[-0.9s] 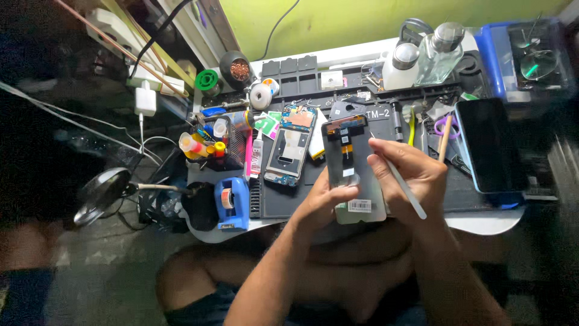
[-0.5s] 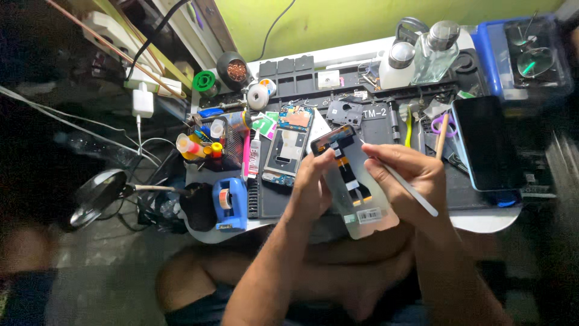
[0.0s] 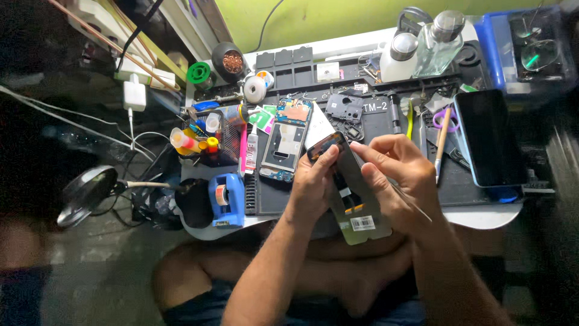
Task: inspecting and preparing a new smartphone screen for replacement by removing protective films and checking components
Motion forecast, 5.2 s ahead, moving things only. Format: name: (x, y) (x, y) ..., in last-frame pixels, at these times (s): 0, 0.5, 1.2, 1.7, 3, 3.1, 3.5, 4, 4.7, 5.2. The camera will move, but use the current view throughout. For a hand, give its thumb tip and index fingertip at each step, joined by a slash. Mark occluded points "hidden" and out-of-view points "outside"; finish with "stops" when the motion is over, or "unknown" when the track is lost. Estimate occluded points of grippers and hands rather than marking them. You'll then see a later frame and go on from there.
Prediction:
slim metal scalpel tool: (392, 183) (386, 176) (381, 176) (375, 181) (373, 186) (373, 185) (373, 185) (372, 179) (376, 172) (378, 175)
right hand: (367, 163)/(355, 146) (356, 166)/(361, 164) (353, 164)/(353, 162) (355, 170)/(347, 169) (354, 173)/(346, 170) (354, 174)/(346, 169) (354, 174)/(348, 171) (354, 166)/(348, 161) (358, 163)/(351, 156) (359, 166)/(352, 162)

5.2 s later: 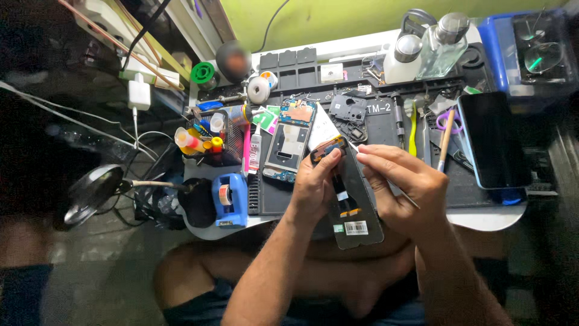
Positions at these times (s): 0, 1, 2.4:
smartphone replacement screen with flex cable: (346, 193) (346, 193) (341, 181)
slim metal scalpel tool: (383, 175) (392, 163) (338, 145)
left hand: (337, 150)/(345, 146) (335, 153)/(336, 137) (320, 137)/(332, 144)
right hand: (363, 165)/(356, 161) (373, 152)/(366, 144) (372, 153)/(374, 157)

